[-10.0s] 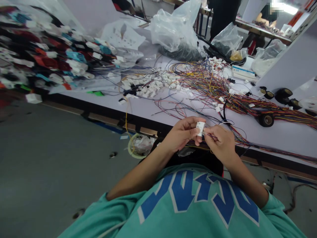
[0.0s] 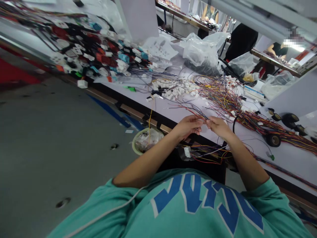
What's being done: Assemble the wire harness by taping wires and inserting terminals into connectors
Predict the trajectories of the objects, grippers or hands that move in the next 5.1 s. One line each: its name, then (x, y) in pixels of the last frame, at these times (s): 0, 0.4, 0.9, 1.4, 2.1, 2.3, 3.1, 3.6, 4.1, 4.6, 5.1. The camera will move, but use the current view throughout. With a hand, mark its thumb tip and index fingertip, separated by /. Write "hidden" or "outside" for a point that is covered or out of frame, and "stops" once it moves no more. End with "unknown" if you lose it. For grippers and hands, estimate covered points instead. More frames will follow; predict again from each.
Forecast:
multicolored wire harness bundle: (206, 120) (201, 117) (200, 117) (200, 118) (206, 122) (211, 122) (220, 128) (211, 127) (209, 128) stops
left hand: (205, 125)/(203, 121) (201, 118)/(197, 116) (196, 115)/(195, 116) (190, 115)/(190, 115) (193, 111)/(192, 111) (194, 115)/(194, 111) (220, 126)/(218, 123) (202, 118)/(202, 114) (196, 112)/(196, 109) (193, 112)/(195, 110) (190, 112)/(196, 110)
right hand: (206, 121)/(208, 126) (202, 119)/(206, 125) (203, 118)/(206, 127) (205, 126)/(210, 130) (223, 130)/(220, 132) (226, 128)/(223, 129) (226, 125)/(224, 124) (231, 109)/(230, 113) (227, 109)/(227, 112) (224, 123)/(221, 122) (224, 126)/(225, 129)

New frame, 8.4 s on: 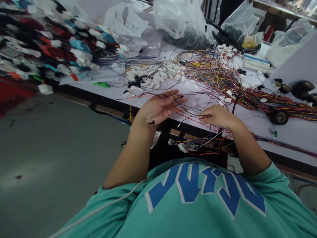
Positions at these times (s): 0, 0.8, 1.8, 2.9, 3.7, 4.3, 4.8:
white plastic connector: (182, 147) (182, 147) hidden (175, 123) stops
multicolored wire harness bundle: (191, 114) (208, 119) (212, 118) (190, 111) (195, 116) (195, 118) (193, 115)
left hand: (173, 99)/(178, 92) (164, 108)/(161, 106) (197, 123)/(199, 121) (173, 94)/(175, 92) (164, 118)/(166, 113) (164, 123)/(168, 122) (166, 102)/(168, 103)
right hand: (202, 122)/(200, 123) (219, 103)/(221, 102) (235, 78)/(235, 85) (183, 97)/(188, 105) (206, 99)/(207, 106) (205, 110)/(207, 116) (202, 110)/(203, 115)

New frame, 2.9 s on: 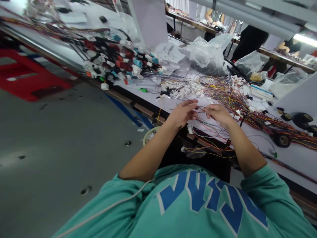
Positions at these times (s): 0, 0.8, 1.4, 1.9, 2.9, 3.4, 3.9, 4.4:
multicolored wire harness bundle: (206, 120) (207, 126) (207, 127) (207, 124) (216, 127) (218, 127) (209, 123) (196, 120)
left hand: (196, 106)/(197, 104) (186, 122)/(186, 119) (182, 127)/(184, 128) (188, 111)/(189, 112) (199, 146)/(201, 149) (197, 156)/(197, 161) (202, 151)/(204, 145) (195, 119)/(190, 116)
right hand: (203, 109)/(205, 115) (218, 113)/(219, 119) (217, 122)/(218, 128) (215, 121)/(215, 126) (225, 101)/(228, 105) (232, 97)/(234, 102) (200, 110)/(199, 116) (192, 120)/(191, 124)

